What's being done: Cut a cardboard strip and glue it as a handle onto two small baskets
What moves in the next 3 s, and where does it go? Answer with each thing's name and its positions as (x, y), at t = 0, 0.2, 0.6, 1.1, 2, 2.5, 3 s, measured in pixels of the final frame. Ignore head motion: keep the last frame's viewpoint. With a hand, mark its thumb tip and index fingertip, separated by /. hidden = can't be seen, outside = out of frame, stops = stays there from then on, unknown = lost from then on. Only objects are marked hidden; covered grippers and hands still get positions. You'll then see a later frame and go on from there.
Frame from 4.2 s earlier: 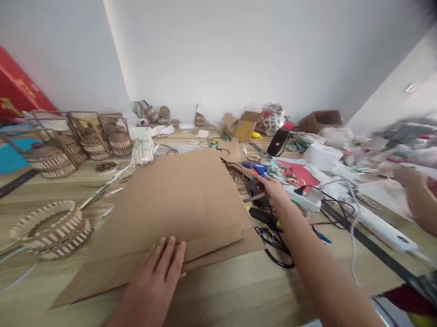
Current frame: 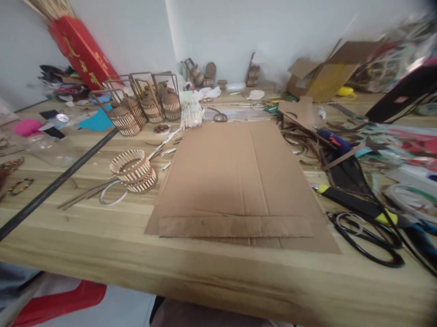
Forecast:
large black scissors: (358, 234) (358, 234) (358, 234) (358, 234) (361, 231) (375, 232) (375, 232)

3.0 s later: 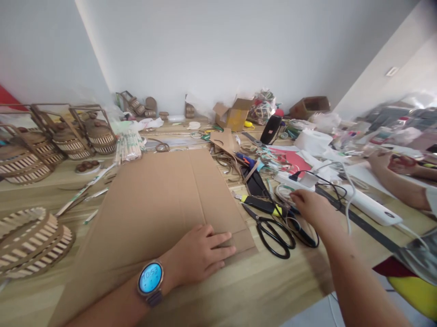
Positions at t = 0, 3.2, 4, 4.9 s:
long narrow cardboard strip: (184, 257) hidden (183, 258) (180, 265)
right hand: (292, 194)/(288, 199) (191, 117)/(192, 116) (248, 243)/(243, 245) (248, 247)/(241, 247)

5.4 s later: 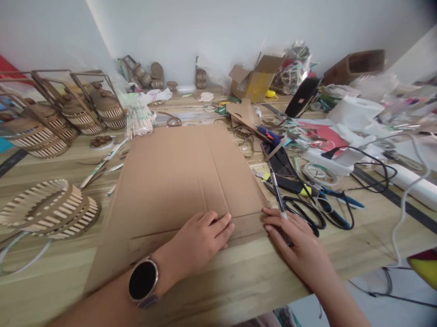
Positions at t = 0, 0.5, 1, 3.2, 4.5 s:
black and silver pen: (281, 205) (279, 204) (276, 201) (265, 199) (262, 196)
left hand: (226, 242)/(232, 226) (226, 244)/(233, 226) (227, 243)/(233, 226) (152, 258)/(171, 246) (204, 248)/(236, 226)

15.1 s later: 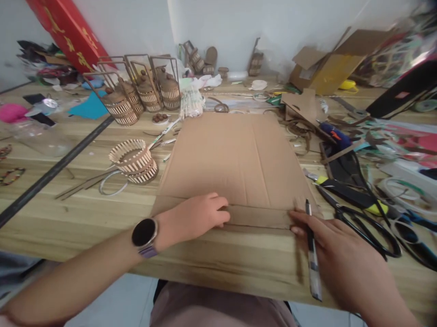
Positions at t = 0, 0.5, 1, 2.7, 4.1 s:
black and silver pen: (312, 250) (310, 253) (309, 252) (310, 248) (284, 266)
left hand: (221, 220)/(219, 224) (200, 217)/(207, 216) (202, 217)/(206, 215) (197, 219)/(225, 214) unknown
right hand: (297, 228)/(289, 215) (298, 227)/(290, 215) (296, 228)/(290, 217) (295, 230)/(288, 215) (259, 243)/(242, 226)

